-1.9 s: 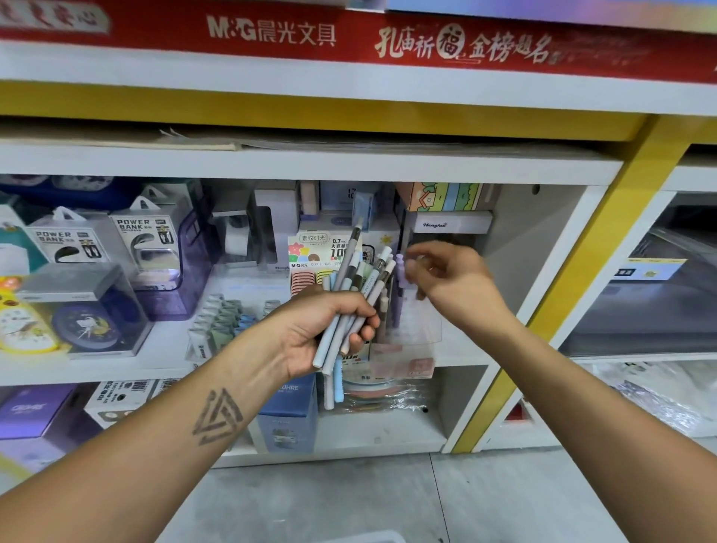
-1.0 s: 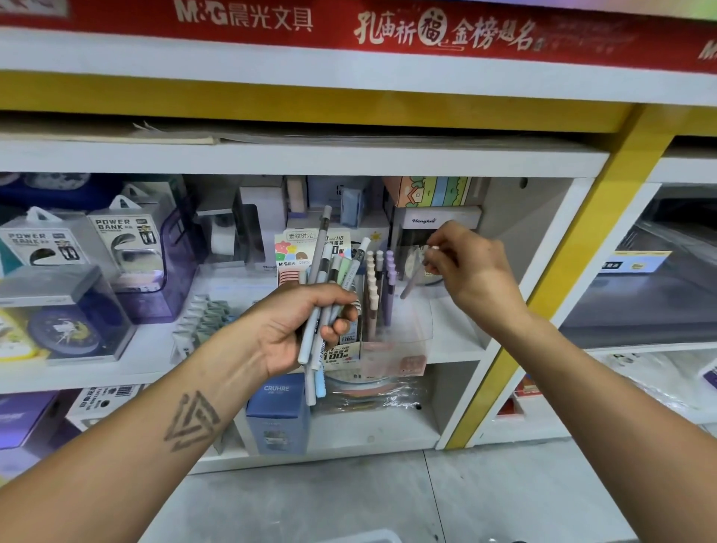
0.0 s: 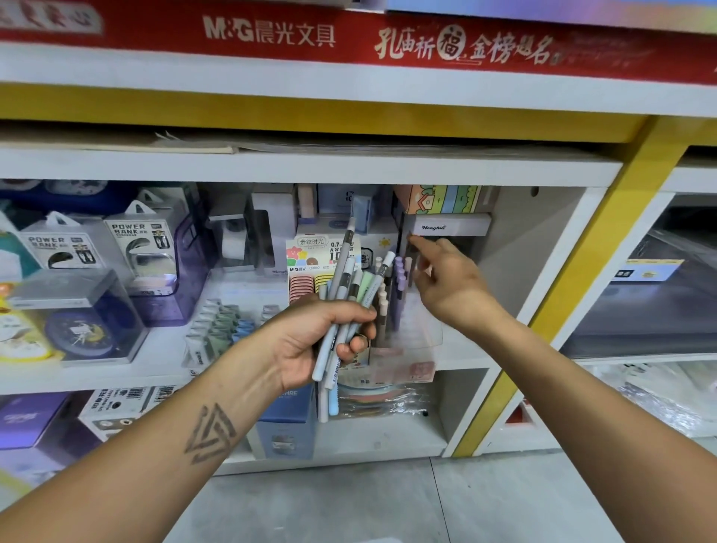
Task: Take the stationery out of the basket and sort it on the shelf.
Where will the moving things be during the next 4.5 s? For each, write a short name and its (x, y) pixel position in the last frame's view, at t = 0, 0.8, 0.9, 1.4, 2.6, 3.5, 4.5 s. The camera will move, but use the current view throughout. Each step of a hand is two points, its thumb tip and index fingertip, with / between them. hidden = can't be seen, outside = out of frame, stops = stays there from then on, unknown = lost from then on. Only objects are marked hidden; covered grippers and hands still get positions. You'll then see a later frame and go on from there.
bunch of pens and erasers: (339, 317) (326, 313) (327, 313) (325, 317) (320, 330) (327, 326) (173, 303)
gray pen with white cap: (373, 291) (411, 274) (402, 289) (395, 300) hidden hidden hidden
gray pen with dark band: (343, 259) (328, 257) (328, 258) (333, 257) (401, 295) hidden hidden
green eraser: (364, 288) (351, 295) (352, 295) (355, 298) (354, 303) (367, 310) (276, 310)
left hand: (375, 324)/(374, 323) (361, 318)/(358, 316) (361, 319)/(358, 318) (365, 322)/(364, 320) (357, 328)/(354, 322) (366, 318)/(374, 315) (213, 284)/(207, 282)
right hand: (413, 266)/(404, 245) (415, 258)/(417, 256) (406, 265)/(410, 266) (394, 276)/(391, 279) (409, 270)/(416, 272) (371, 286)/(373, 282) (269, 307)/(264, 283)

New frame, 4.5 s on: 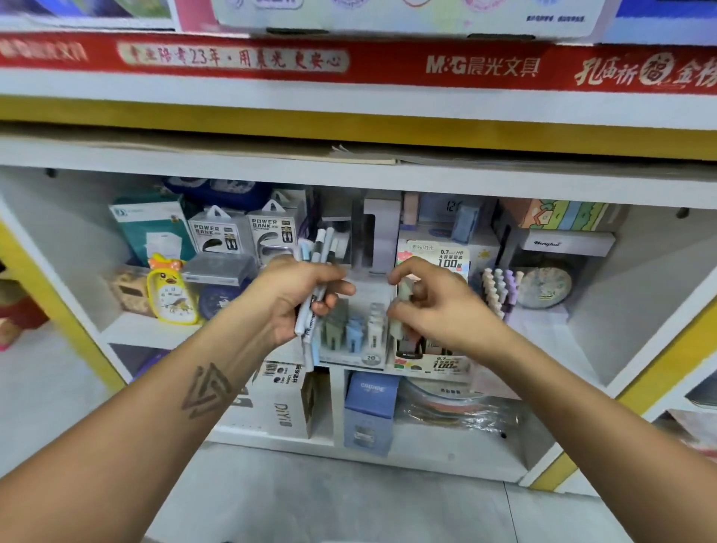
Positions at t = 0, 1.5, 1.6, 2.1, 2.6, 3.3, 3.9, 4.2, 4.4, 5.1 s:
bunch of pens and erasers: (313, 291) (282, 315) (303, 315) (415, 333) (451, 337) (448, 338) (448, 341) (452, 339) (443, 333) (366, 318)
slim gray pen: hidden hidden hidden (446, 312) (550, 310) (534, 303) (526, 303) hidden hidden hidden
white eraser: hidden hidden hidden hidden (477, 304) (480, 307) (486, 312) (489, 316) (488, 303) (429, 299)
left hand: (346, 278)/(340, 276) (324, 304)/(327, 303) (343, 305)/(346, 304) (472, 302)/(473, 321) (486, 321)/(479, 319) (486, 324)/(480, 324) (493, 326)/(490, 329) (498, 322)/(503, 330) (482, 309)/(488, 313) (400, 311)/(404, 302)
right hand: (394, 304)/(391, 282) (341, 275)/(328, 275) (348, 251)/(337, 262) (475, 286)/(471, 282) (576, 268)/(578, 266) (549, 280)/(553, 285) (528, 272)/(520, 269) (502, 297)/(500, 293) (517, 299)/(509, 287) (452, 296)/(447, 282)

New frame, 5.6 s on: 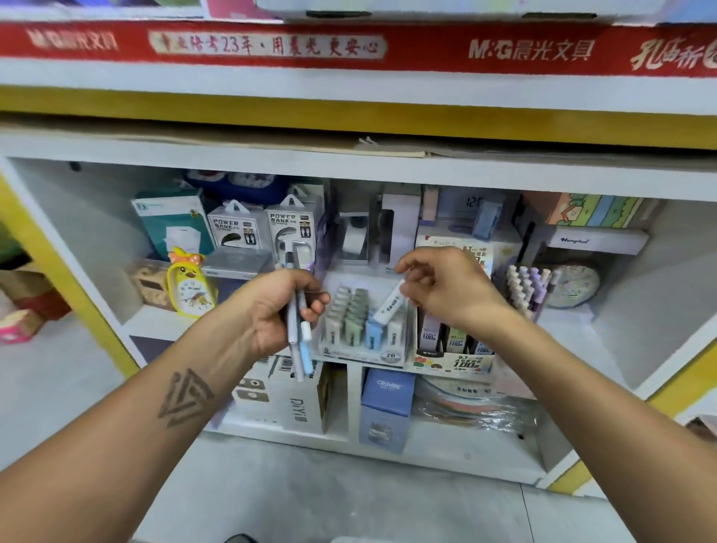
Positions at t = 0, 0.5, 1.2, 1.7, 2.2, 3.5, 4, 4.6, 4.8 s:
bunch of pens and erasers: (298, 317) (312, 319) (315, 322) (309, 322) (349, 329) (318, 317) (299, 325) (308, 323) (327, 324)
white eraser: (390, 305) (393, 328) (396, 297) (393, 304) hidden hidden hidden hidden hidden
second white eraser: hidden hidden hidden hidden (375, 308) (395, 282) (395, 292) (392, 293) hidden
left hand: (318, 296)/(320, 290) (335, 310)/(343, 300) (342, 314)/(349, 307) (337, 315)/(358, 307) (378, 318)/(394, 306) (349, 293)/(357, 295) (331, 299)/(339, 301) (344, 298)/(350, 302) (367, 299)/(376, 304)
right hand: (405, 286)/(397, 278) (398, 319)/(395, 318) (402, 281)/(400, 286) (411, 295)/(402, 298) (376, 286)/(373, 278) (404, 265)/(405, 265) (419, 290)/(407, 292) (406, 292)/(396, 294) (402, 297)/(394, 297)

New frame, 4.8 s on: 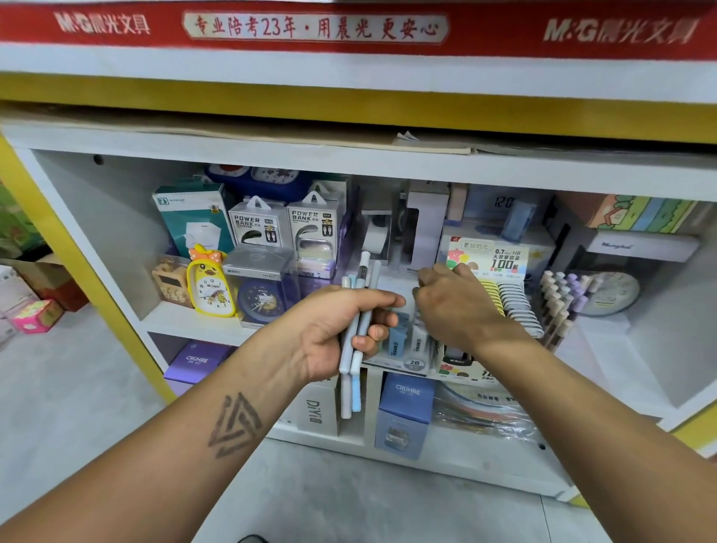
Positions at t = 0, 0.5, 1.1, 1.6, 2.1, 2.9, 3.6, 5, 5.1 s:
bunch of pens and erasers: (355, 329) (437, 344) (525, 357) (529, 355) (538, 360) (537, 358) (516, 351) (511, 352) (508, 352)
gray pen with white end: (365, 319) (461, 322) (580, 320) (605, 306) (605, 313) hidden hidden hidden hidden
light blue pen: hidden hidden (530, 361) (541, 357) (552, 359) (553, 366) (625, 316) (621, 326) (623, 323)
white and gray pen: hidden hidden hidden (531, 344) (543, 348) (552, 342) (530, 335) (527, 330) (524, 330)
light gray pen: hidden hidden hidden (520, 361) (524, 364) (524, 368) (506, 363) (502, 363) (499, 363)
left hand: (398, 305)/(407, 310) (495, 319)/(511, 332) (587, 315)/(585, 333) (564, 330)/(582, 320) (569, 340)/(586, 330) (588, 348)/(603, 344) (553, 325)/(564, 322) (547, 327)/(553, 321) (547, 325)/(552, 321)
right hand: (430, 302)/(420, 301) (479, 273)/(477, 270) (605, 321)/(603, 311) (643, 287)/(632, 267) (620, 292)/(612, 282) (575, 303)/(569, 304) (680, 279)/(679, 271) (651, 276)/(658, 273) (658, 272)/(664, 271)

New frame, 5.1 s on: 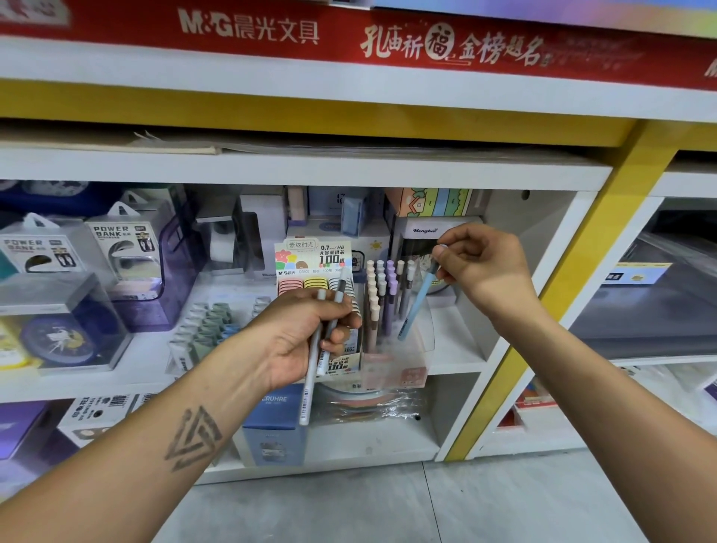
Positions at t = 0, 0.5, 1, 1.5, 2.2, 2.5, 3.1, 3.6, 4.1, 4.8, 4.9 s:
bunch of pens and erasers: (319, 345) (321, 343) (332, 319) (338, 291) (312, 326) (308, 331) (355, 284) (379, 314) (367, 305) hidden hidden
light blue pen: (419, 299) (423, 297) (379, 294) (367, 291) (346, 302) (344, 302) (415, 280) (401, 281) (400, 283) hidden hidden
white-capped pastel pen: hidden hidden hidden (396, 289) (395, 314) (386, 329) hidden hidden hidden hidden hidden
white and gray pen: (333, 321) (335, 316) (345, 276) (347, 276) (321, 279) (319, 285) (361, 275) (385, 312) (373, 300) (419, 288) (419, 287)
light gray pen: (311, 358) (315, 356) (322, 341) (333, 294) (303, 347) (297, 357) (347, 291) (352, 300) (357, 308) (329, 297) (336, 299)
left hand: (353, 312)/(355, 308) (359, 309)/(366, 307) (381, 293)/(383, 299) (370, 297)/(377, 300) (352, 297)/(353, 299) (350, 304)/(347, 305) (394, 307)/(381, 294) (393, 347)/(390, 289) (380, 337)/(383, 286) (346, 298)/(361, 296) (355, 296)/(362, 295)
right hand: (438, 250)/(440, 249) (442, 254)/(443, 251) (409, 229)/(407, 235) (398, 263)/(395, 261) (403, 296)/(404, 292) (390, 315)/(393, 308) (431, 244)/(426, 228) (414, 262)/(418, 261) (408, 271)/(400, 264) (434, 243)/(436, 234) (429, 254)/(435, 246)

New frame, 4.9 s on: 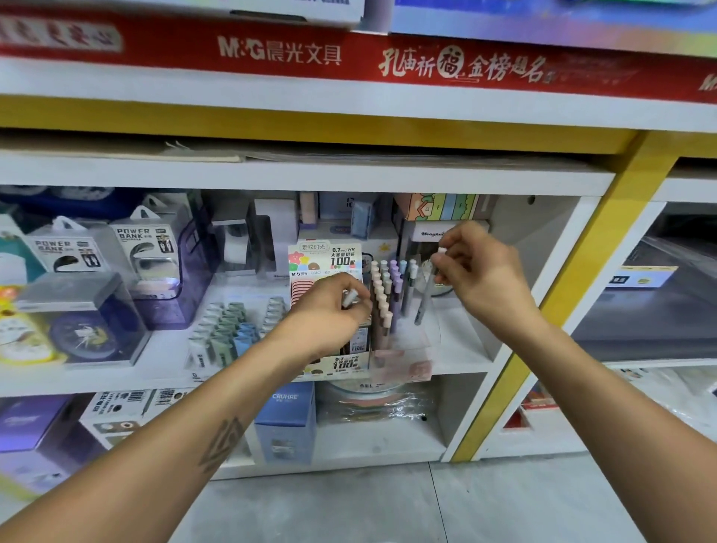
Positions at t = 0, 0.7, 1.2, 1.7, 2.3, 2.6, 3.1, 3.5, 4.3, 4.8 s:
white and gray pen: (428, 288) (415, 294) (410, 294) hidden hidden hidden hidden hidden hidden hidden
light gray pen: (348, 299) (372, 301) (371, 302) (375, 293) (404, 297) (397, 303) (396, 309) hidden hidden hidden
left hand: (367, 296)/(373, 296) (384, 312)/(395, 283) (377, 316)/(395, 286) (389, 318)/(392, 278) (396, 360)/(389, 293) (394, 360)/(389, 294) (395, 358)/(383, 290) (327, 423)/(338, 415) outside outside
right hand: (438, 256)/(443, 249) (422, 276)/(426, 277) (419, 279)/(418, 286) (383, 288)/(378, 281) (409, 282)/(413, 276) (398, 290)/(403, 284) (406, 290)/(392, 285) (383, 388)/(368, 395) outside outside

